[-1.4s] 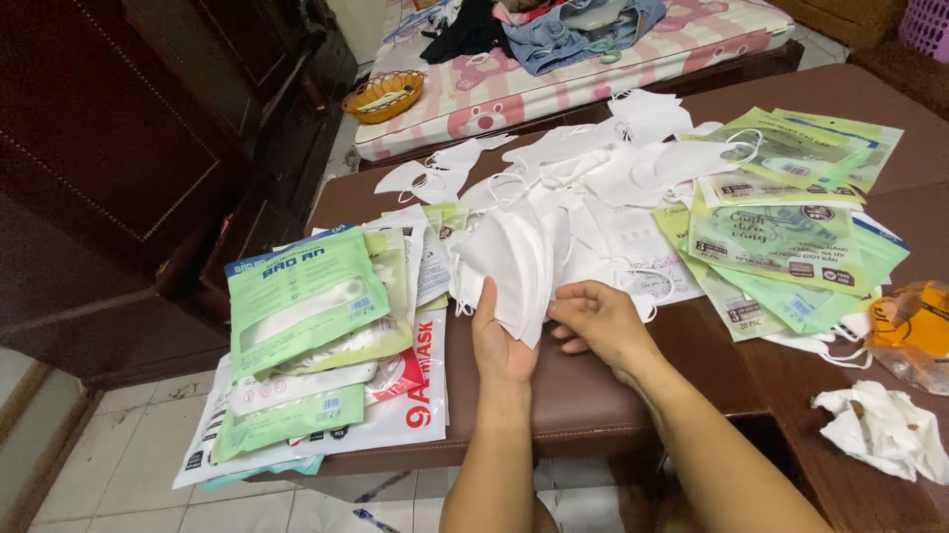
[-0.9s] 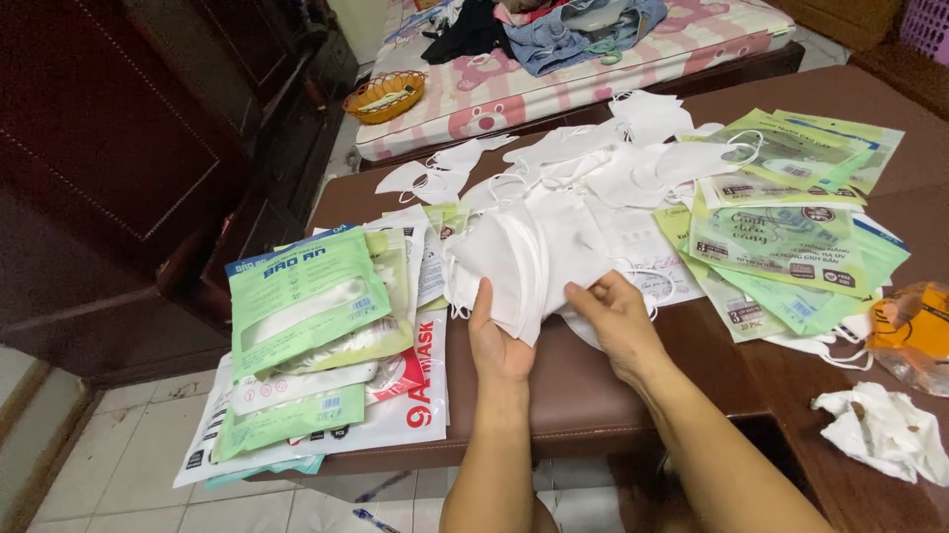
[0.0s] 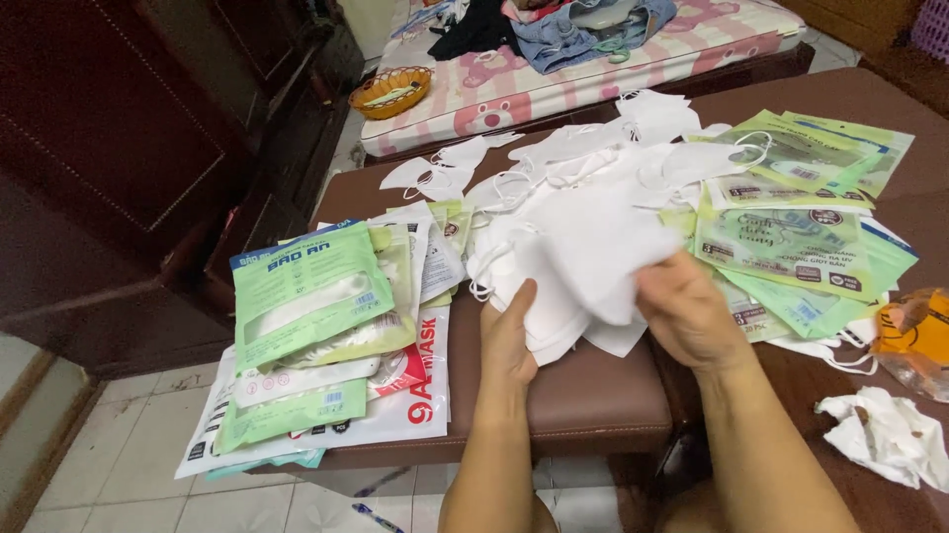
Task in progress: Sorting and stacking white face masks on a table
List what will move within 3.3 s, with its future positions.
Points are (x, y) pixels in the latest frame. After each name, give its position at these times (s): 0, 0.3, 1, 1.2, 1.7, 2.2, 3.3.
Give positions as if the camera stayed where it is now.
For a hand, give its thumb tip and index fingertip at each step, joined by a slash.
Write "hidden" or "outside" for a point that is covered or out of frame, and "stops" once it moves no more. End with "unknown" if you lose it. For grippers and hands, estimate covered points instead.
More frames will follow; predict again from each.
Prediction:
stack of white face masks: (534, 303) (544, 322) (531, 309) (545, 309) (559, 311) (571, 300) (623, 240)
single white face mask: (605, 252) (572, 281) (552, 297) (564, 315) hidden hidden hidden
left hand: (533, 275)/(525, 266) (533, 275)/(540, 266) (535, 270)/(543, 275) (525, 269)/(537, 278) (568, 303)/(548, 288) (591, 331)/(571, 295) (531, 277)/(521, 261)
right hand: (641, 274)/(634, 232) (603, 300)/(598, 297) (575, 333)/(579, 313) (606, 330)/(603, 320) (597, 288)/(600, 273) (581, 339)/(596, 281) (664, 255)/(659, 245)

